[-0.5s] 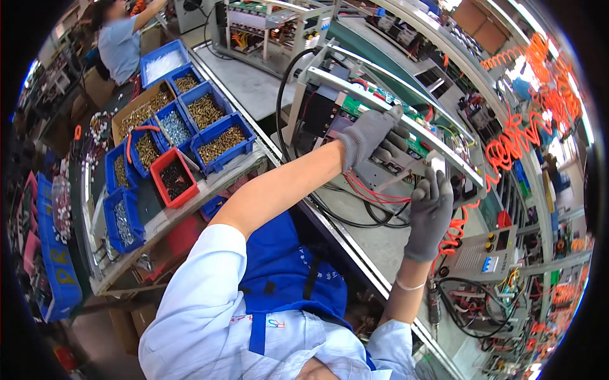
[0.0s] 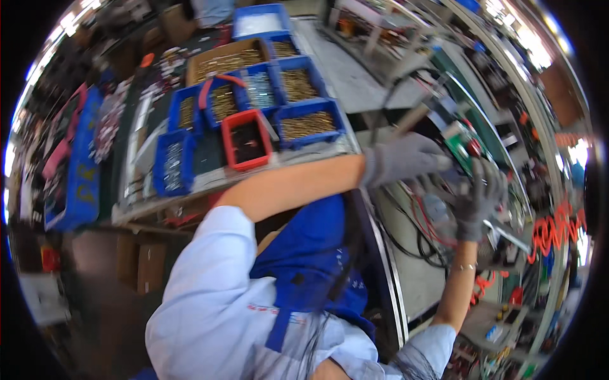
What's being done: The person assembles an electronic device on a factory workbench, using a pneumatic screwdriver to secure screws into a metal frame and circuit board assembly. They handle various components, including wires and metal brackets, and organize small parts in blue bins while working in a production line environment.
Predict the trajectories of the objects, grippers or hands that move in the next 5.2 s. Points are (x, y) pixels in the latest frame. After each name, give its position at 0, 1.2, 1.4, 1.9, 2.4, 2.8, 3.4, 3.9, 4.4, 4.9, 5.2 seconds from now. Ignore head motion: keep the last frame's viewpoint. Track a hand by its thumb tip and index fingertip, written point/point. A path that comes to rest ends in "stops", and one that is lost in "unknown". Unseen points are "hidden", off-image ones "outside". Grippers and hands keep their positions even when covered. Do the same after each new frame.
long silver metal rail: (459, 173) (480, 180) (482, 178) (477, 173) (472, 160) (476, 171) stops
left hand: (448, 163)/(444, 169) (427, 120)/(431, 68) (440, 117)/(451, 88) (428, 102)/(436, 93) (425, 86)/(435, 60) (285, 72)/(288, 62) (283, 81)/(285, 77) (278, 67)/(282, 61) (291, 78)/(292, 72) (297, 86)/(294, 80) (292, 39)/(298, 40)
right hand: (463, 175)/(474, 159) (495, 202)/(499, 183) (492, 186)/(494, 169) (482, 175)/(483, 163) (469, 163)/(489, 134) (478, 147)/(506, 116) (483, 142)/(510, 121) (493, 135)/(507, 122) (494, 133)/(504, 119) (498, 137)/(507, 126) (502, 135)/(509, 123)

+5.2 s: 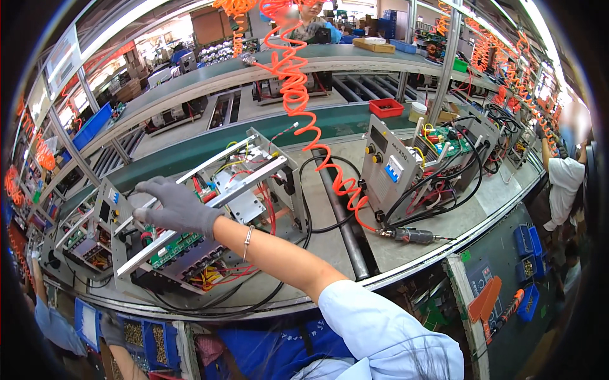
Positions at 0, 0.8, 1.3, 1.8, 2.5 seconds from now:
left hand: (104, 311)/(105, 305) (144, 211)/(149, 218) (145, 218)/(152, 220) (159, 239)/(161, 231) (160, 237)/(163, 228)
right hand: (141, 216)/(143, 186) (150, 217)/(152, 207) (160, 217)/(155, 210) (154, 216)/(147, 209) (147, 268)/(143, 260)

